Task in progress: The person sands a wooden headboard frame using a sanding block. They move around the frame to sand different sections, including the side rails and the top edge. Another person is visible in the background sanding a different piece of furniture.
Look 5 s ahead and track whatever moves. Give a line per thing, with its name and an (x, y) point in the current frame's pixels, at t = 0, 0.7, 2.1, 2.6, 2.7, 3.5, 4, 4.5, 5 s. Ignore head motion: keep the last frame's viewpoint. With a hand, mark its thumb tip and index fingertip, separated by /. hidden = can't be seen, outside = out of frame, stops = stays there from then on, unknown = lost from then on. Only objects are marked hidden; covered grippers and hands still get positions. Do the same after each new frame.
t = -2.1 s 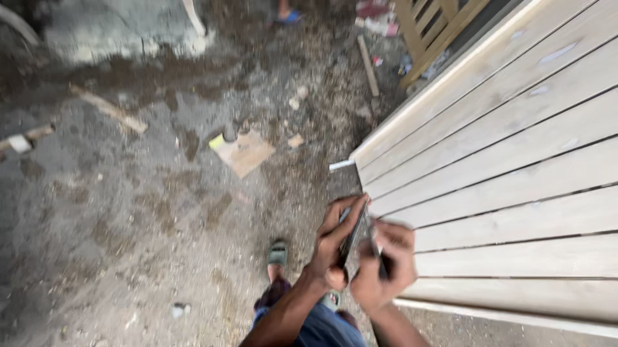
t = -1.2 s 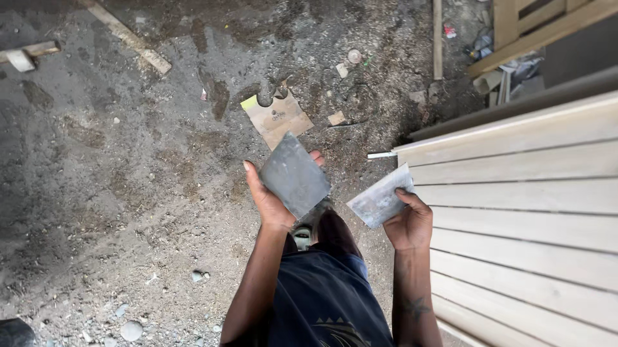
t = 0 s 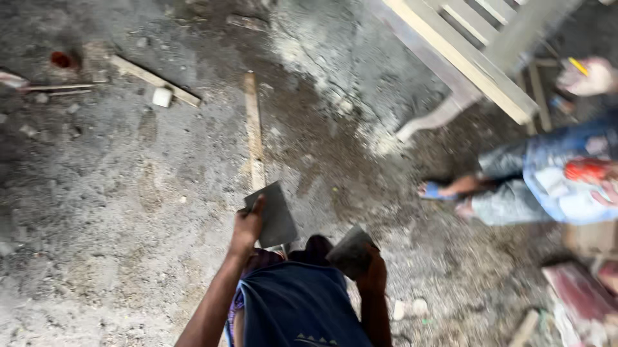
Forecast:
dark gray metal scraper plate: (271, 215) (218, 76) outside outside outside outside outside outside outside
light gray stained scraper plate: (351, 251) outside outside outside outside outside outside outside outside
left hand: (263, 196)/(269, 211) (194, 65)/(202, 73) outside outside outside outside outside outside outside
right hand: (370, 245)/(366, 236) outside outside outside outside outside outside outside outside

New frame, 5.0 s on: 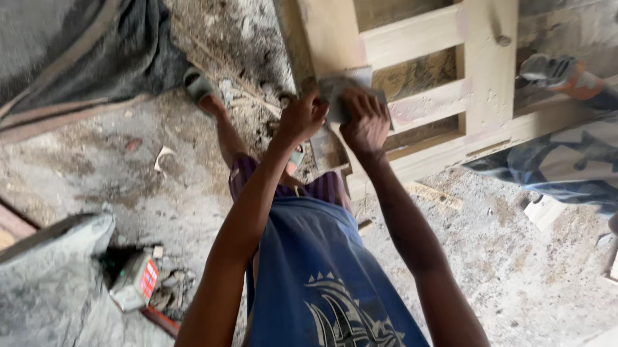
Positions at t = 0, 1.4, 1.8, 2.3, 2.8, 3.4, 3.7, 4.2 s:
dark gray metal scraper plate: (357, 104) (348, 113) (347, 104) (347, 93) (346, 112) (351, 92) (353, 83) (353, 95)
left hand: (328, 106)/(320, 103) (325, 112)/(330, 99) (326, 114)/(330, 92) (328, 105)/(329, 95) (328, 121)/(326, 103) (326, 102)/(325, 102) (329, 103)/(325, 105) (323, 99)/(325, 101)
right hand: (345, 103)/(344, 89) (328, 106)/(332, 93) (327, 101)/(332, 89) (334, 85)/(333, 77) (333, 98)/(336, 91) (338, 82)/(339, 76) (344, 71)/(344, 63) (345, 78)/(347, 75)

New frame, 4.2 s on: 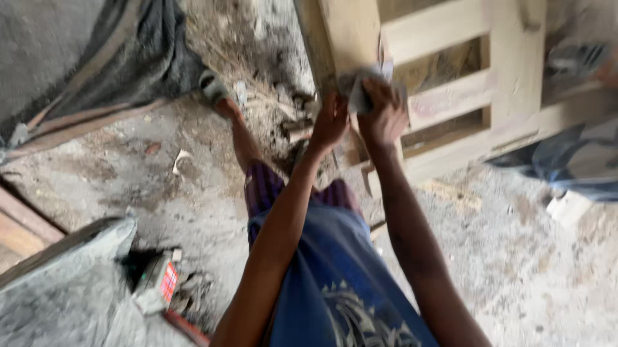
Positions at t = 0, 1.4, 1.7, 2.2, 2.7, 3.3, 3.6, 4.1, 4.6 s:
dark gray metal scraper plate: (377, 96) (376, 115) (384, 102) (380, 121) (376, 120) (370, 101) (367, 92) (367, 112) (366, 95)
light gray stained scraper plate: (365, 80) (365, 93) (364, 87) (370, 93) (372, 97) (375, 88) stops
left hand: (347, 100)/(348, 102) (350, 113)/(349, 104) (351, 105)/(347, 102) (353, 111)/(348, 103) (350, 117)/(343, 113) (345, 110)/(342, 109) stops
right hand: (369, 80)/(371, 77) (370, 103)/(368, 94) (376, 89)/(371, 88) (384, 120)/(374, 106) (362, 118)/(364, 107) (355, 106)/(357, 91) (352, 91)/(354, 79) (351, 105)/(353, 96) (345, 96)/(354, 79)

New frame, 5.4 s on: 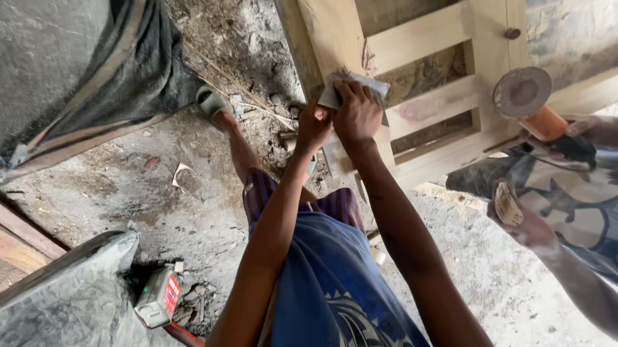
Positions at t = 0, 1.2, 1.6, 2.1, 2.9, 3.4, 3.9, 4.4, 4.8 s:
dark gray metal scraper plate: (351, 98) (347, 85) (354, 107) (367, 98) (398, 154) (373, 144) (380, 148) (372, 144) (366, 143)
light gray stained scraper plate: (361, 89) (328, 90) (327, 108) (335, 111) (363, 131) (351, 123) (356, 121) stops
left hand: (335, 109)/(330, 105) (331, 111)/(329, 115) (319, 128)/(315, 133) (316, 128)/(314, 131) (373, 165)/(372, 158) (344, 139)/(333, 136) (267, 94)/(271, 84) (273, 106)/(291, 96) (298, 130)/(313, 128)
right hand: (340, 94)/(341, 85) (344, 96)/(340, 77) (344, 114)/(342, 92) (362, 101)/(352, 79) (402, 159)/(403, 140) (356, 142)/(369, 126) (369, 156)/(371, 132) (356, 153)/(363, 128) (351, 152)/(361, 126)

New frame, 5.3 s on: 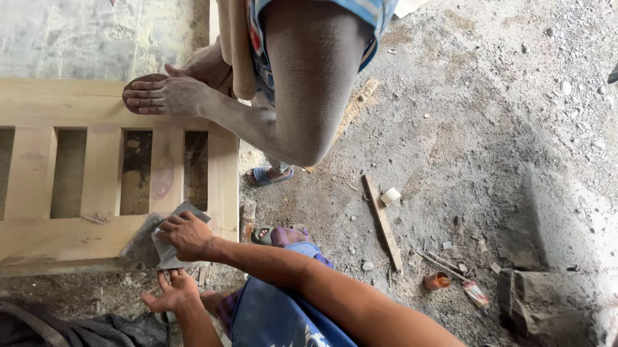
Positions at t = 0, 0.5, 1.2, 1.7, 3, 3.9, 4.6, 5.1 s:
dark gray metal scraper plate: (181, 232) (181, 226) (182, 229) (182, 227) (155, 230) (147, 234) (157, 235) (143, 235)
left hand: (137, 296)/(157, 269) (140, 294)/(162, 265) (147, 342)/(158, 308) (150, 316)/(161, 291) (172, 240)/(173, 238) (181, 241)/(181, 242) (178, 240)/(174, 242) (184, 237)/(186, 240)
right hand: (179, 247)/(159, 236) (182, 243)/(161, 231) (183, 245)/(161, 231) (183, 245)/(159, 230) (153, 244)/(136, 233) (150, 254)/(129, 239) (155, 259)/(138, 242) (146, 250)/(129, 242)

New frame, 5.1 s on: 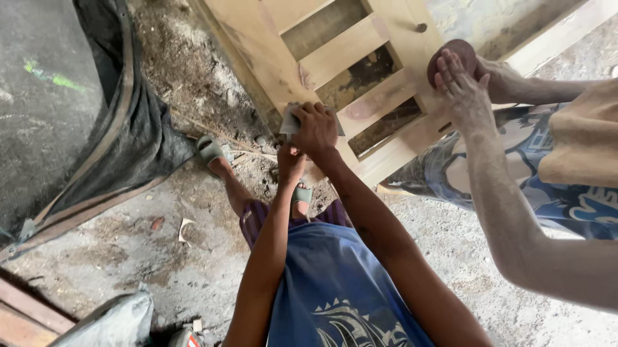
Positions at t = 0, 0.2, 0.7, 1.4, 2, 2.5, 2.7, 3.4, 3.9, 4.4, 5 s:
dark gray metal scraper plate: (310, 120) (316, 138) (308, 127) (306, 128) (300, 126) (300, 140) (296, 120) (298, 124) (297, 117) (292, 111) (297, 150)
light gray stained scraper plate: (305, 114) (308, 118) (309, 117) (310, 114) (315, 114) (313, 119) (320, 121) (316, 117) (317, 116) (316, 120) (305, 132)
left hand: (308, 144)/(305, 146) (307, 144)/(304, 135) (311, 142)/(303, 130) (316, 146)/(301, 127) stops
right hand: (299, 131)/(297, 113) (304, 145)/(300, 126) (294, 137)/(290, 120) (290, 134)/(290, 119) (285, 138)/(284, 122) (284, 142)/(283, 125) (282, 125)/(278, 111) (286, 127)/(286, 115) (285, 126)/(285, 107) (277, 122)/(276, 105) (285, 152)/(281, 136)

